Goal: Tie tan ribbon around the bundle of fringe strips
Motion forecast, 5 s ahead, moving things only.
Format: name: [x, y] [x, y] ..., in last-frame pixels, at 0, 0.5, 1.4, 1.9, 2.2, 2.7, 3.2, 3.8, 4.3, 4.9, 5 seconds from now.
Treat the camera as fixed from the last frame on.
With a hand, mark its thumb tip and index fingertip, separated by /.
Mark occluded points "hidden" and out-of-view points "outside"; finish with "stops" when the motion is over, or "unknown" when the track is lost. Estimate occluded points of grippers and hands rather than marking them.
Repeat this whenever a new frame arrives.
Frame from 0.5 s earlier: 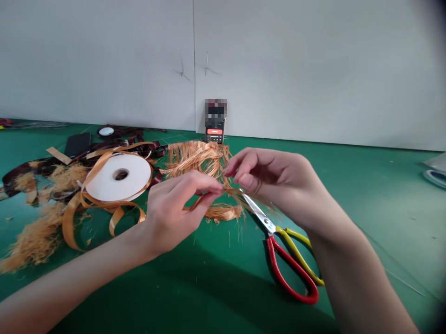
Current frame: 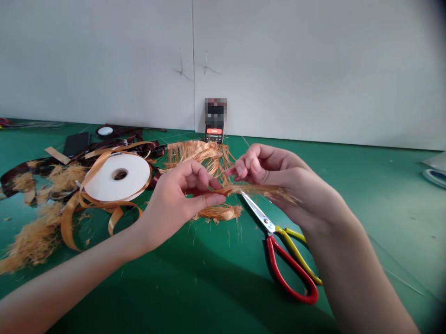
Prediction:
tan ribbon piece with frayed end: [230, 189] [216, 176] [215, 186] [209, 183] [207, 184] [207, 185] [207, 190] [214, 197] [226, 196] stops
left hand: [225, 198]/[204, 190] [216, 182]/[209, 172] [217, 186]/[216, 183] [211, 176]/[210, 178] [212, 174]/[208, 182] [207, 168]/[206, 175] [213, 174]/[208, 168] [214, 190]/[219, 179] [178, 164]/[182, 167] [227, 197]/[225, 199] [224, 190]/[220, 199]

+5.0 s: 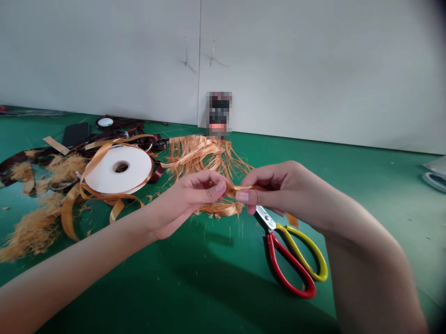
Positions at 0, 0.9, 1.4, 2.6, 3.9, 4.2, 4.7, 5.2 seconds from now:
tan ribbon piece with frayed end: [233, 189] [243, 183] [230, 180] [232, 177] [229, 177] [234, 178] [229, 175] [230, 183]
left hand: [232, 186]/[227, 195] [179, 150]/[173, 163] [232, 170]/[227, 183] [234, 169]/[228, 176] [229, 171]/[227, 160] [237, 176]/[230, 166] [231, 172]/[226, 161] [231, 177]/[229, 167]
right hand: [230, 199]/[242, 209] [239, 186]/[250, 197] [229, 174]/[235, 186] [230, 180]/[236, 177] [236, 168]/[236, 166] [239, 172]/[242, 156] [279, 142]/[297, 127] [240, 177]/[239, 159]

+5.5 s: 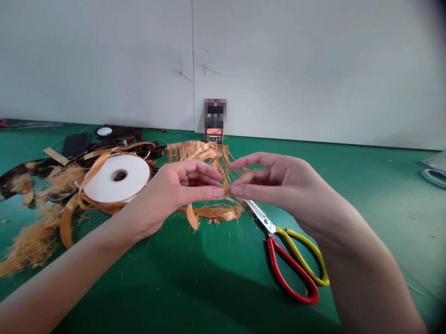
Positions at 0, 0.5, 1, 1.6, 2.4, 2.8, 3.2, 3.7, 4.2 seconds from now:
tan ribbon piece with frayed end: [226, 190] [224, 192] [224, 197] [226, 204] [224, 200] [227, 195] [226, 198] [225, 198] [221, 187]
left hand: [228, 191]/[223, 181] [226, 193]/[221, 184] [225, 197]/[221, 188] [228, 204]/[223, 196] [224, 197]/[218, 189] [228, 193]/[222, 183] [231, 203]/[227, 185] [230, 204]/[230, 184] [227, 189]/[218, 179]
right hand: [229, 187]/[230, 168] [229, 181]/[230, 167] [236, 188]/[237, 167] [230, 206]/[229, 181] [249, 177]/[247, 167] [229, 194]/[228, 178] [232, 189]/[233, 173] [231, 175]/[233, 168] [224, 193]/[229, 205]

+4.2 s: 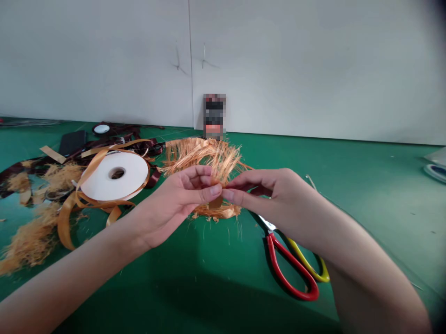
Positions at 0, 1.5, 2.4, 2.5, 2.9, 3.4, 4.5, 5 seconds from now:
tan ribbon piece with frayed end: [219, 186] [225, 188] [227, 190] [228, 191] [225, 190] [221, 186] [221, 180] [217, 187]
left hand: [225, 188]/[215, 177] [226, 187]/[217, 174] [232, 199]/[221, 181] [232, 200]/[221, 182] [227, 191]/[216, 174] [220, 185]/[210, 164] [211, 163]/[209, 163] [215, 186]/[216, 165]
right hand: [222, 191]/[226, 204] [227, 180]/[231, 168] [232, 181]/[246, 156] [235, 174]/[251, 152] [252, 150]/[264, 151] [219, 180]/[219, 189] [221, 178]/[224, 191] [220, 186]/[231, 200]

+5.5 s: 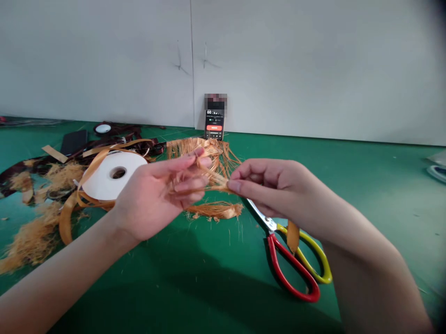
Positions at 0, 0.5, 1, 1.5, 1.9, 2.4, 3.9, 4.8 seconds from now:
tan ribbon piece with frayed end: [223, 185] [227, 186] [218, 192] [211, 190] [227, 178] [222, 188] [224, 184] [224, 190]
left hand: [197, 163]/[199, 154] [224, 172]/[228, 172] [220, 183]/[215, 198] [212, 162]/[212, 200] [203, 153]/[195, 168] [213, 168]/[209, 172] [213, 188]/[215, 194] [226, 191]/[221, 195]
right hand: [226, 184]/[235, 197] [224, 188]/[229, 191] [218, 195]/[230, 201] [214, 190]/[227, 202] [226, 171]/[238, 187] [224, 179]/[226, 183] [242, 190]/[238, 195] [236, 187]/[232, 194]

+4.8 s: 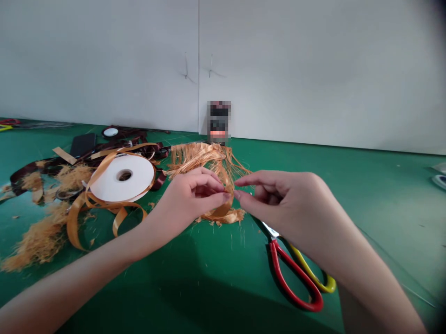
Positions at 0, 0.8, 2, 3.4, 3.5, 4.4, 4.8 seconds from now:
left hand: [231, 196]/[226, 199] [229, 190]/[226, 193] [229, 186]/[224, 193] [199, 156]/[192, 138] [200, 157]/[196, 135] [216, 173]/[208, 190] [221, 180]/[216, 203]
right hand: [241, 193]/[237, 199] [248, 186]/[250, 201] [234, 186]/[233, 196] [234, 179]/[239, 190] [232, 181]/[238, 191] [234, 187]/[243, 198] [233, 183]/[240, 194]

